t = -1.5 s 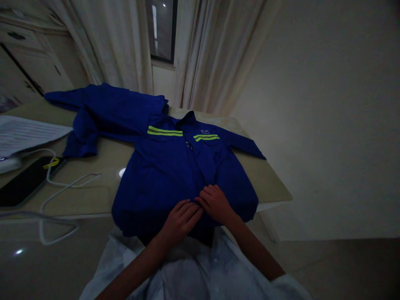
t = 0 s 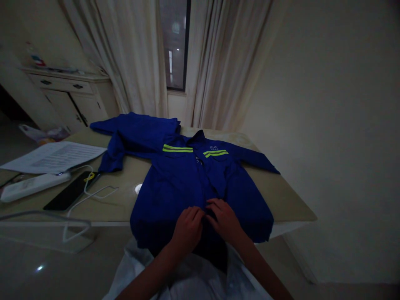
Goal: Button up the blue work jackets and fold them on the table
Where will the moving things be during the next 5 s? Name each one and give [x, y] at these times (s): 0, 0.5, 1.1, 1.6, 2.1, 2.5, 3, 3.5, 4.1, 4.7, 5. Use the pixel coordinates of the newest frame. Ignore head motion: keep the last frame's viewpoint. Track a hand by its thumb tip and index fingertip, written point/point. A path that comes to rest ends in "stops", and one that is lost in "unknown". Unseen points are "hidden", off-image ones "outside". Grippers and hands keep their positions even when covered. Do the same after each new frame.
left hand: [197, 219]/[205, 217] [195, 223]/[204, 217] [196, 224]/[205, 219] [197, 225]/[205, 220] [197, 225]/[205, 219] [197, 225]/[205, 220] [196, 226]/[205, 220] [197, 226]/[208, 220] [202, 225]/[210, 219] [194, 165]/[190, 156] [193, 156]/[190, 148]
right hand: [207, 215]/[206, 210] [204, 212]/[207, 209] [204, 213]/[206, 211] [209, 218]/[206, 214] [210, 215]/[204, 210] [208, 215]/[206, 210] [205, 211]/[207, 208] [205, 212]/[207, 212] [202, 210]/[207, 209] [205, 171]/[209, 162] [202, 160]/[206, 153]

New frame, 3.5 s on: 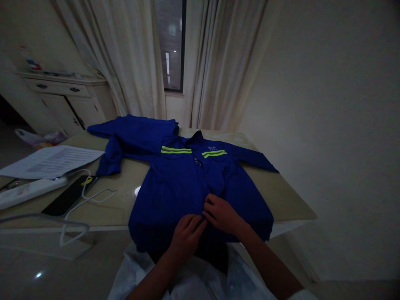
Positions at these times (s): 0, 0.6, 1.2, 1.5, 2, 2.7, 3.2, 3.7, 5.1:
blue work jacket with neon stripes: [199, 183] [200, 183] [197, 187] [197, 179] [197, 172] [198, 172] [197, 173] [198, 172] [197, 177]
left hand: [197, 227]/[208, 221] [202, 226]/[209, 220] [193, 166]/[188, 157] [191, 157]/[188, 149] [194, 161]/[194, 159] [191, 164]/[195, 161] [191, 165]/[196, 162] [190, 162]/[196, 162] [227, 228]/[236, 208]
right hand: [204, 213]/[206, 214] [201, 211]/[207, 210] [204, 172]/[208, 162] [201, 161]/[205, 154] [204, 151]/[205, 146] [204, 182]/[206, 176] [201, 185]/[205, 182] [202, 183]/[205, 184] [194, 167]/[199, 168]

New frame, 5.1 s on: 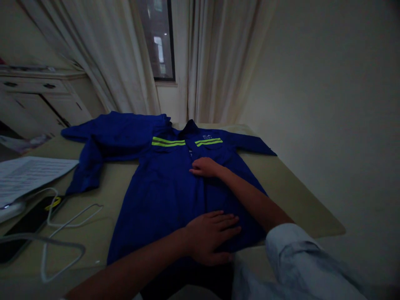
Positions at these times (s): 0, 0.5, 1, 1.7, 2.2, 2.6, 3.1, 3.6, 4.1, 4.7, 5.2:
blue work jacket with neon stripes: [193, 187] [192, 188] [194, 190] [196, 188] [195, 188] [194, 188] [194, 188] [195, 179] [195, 175] [193, 183] [194, 181]
left hand: [234, 264]/[244, 231] [140, 161]/[140, 158] [195, 167]/[194, 160] [195, 145]/[189, 147] [198, 158]/[195, 164] [191, 154]/[189, 159] [192, 151]/[185, 147] [186, 135]/[183, 128] [189, 134]/[192, 132] [138, 150]/[132, 140] unknown
right hand: [190, 173]/[196, 173] [202, 162]/[208, 158] [194, 183]/[202, 174] [201, 187]/[205, 187] [203, 179]/[205, 179] [188, 197]/[196, 190] [191, 216]/[198, 212] [178, 211]/[186, 202] [180, 207]/[188, 203] [181, 201]/[188, 198] [180, 199]/[187, 197]

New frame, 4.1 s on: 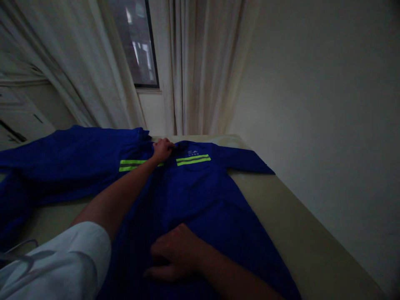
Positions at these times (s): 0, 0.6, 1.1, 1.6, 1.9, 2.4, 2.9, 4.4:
blue work jacket with neon stripes: [175, 210] [172, 224] [170, 227] [166, 222] [167, 220] [182, 211] [173, 214] [170, 215]
left hand: [170, 151]/[175, 147] [92, 182]/[85, 167] unknown
right hand: [144, 283]/[162, 264] [148, 269]/[160, 257] [147, 264]/[160, 254] [148, 262]/[157, 251] [145, 265]/[156, 252] [144, 269]/[155, 253] [146, 263]/[157, 254] [148, 261]/[157, 251]

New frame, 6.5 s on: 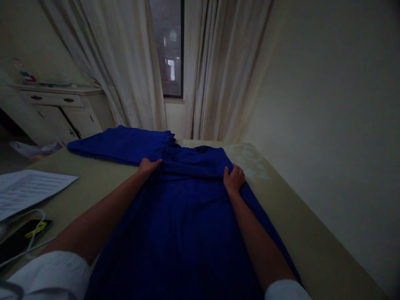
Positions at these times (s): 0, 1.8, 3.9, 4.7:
blue work jacket with neon stripes: [189, 208] [189, 201] [255, 171] [258, 175]
folded blue work garment: [125, 144] [125, 144] [123, 144] [183, 207]
left hand: [161, 162]/[153, 160] [123, 182]/[115, 167] [157, 157]/[156, 160] [172, 182]/[171, 170]

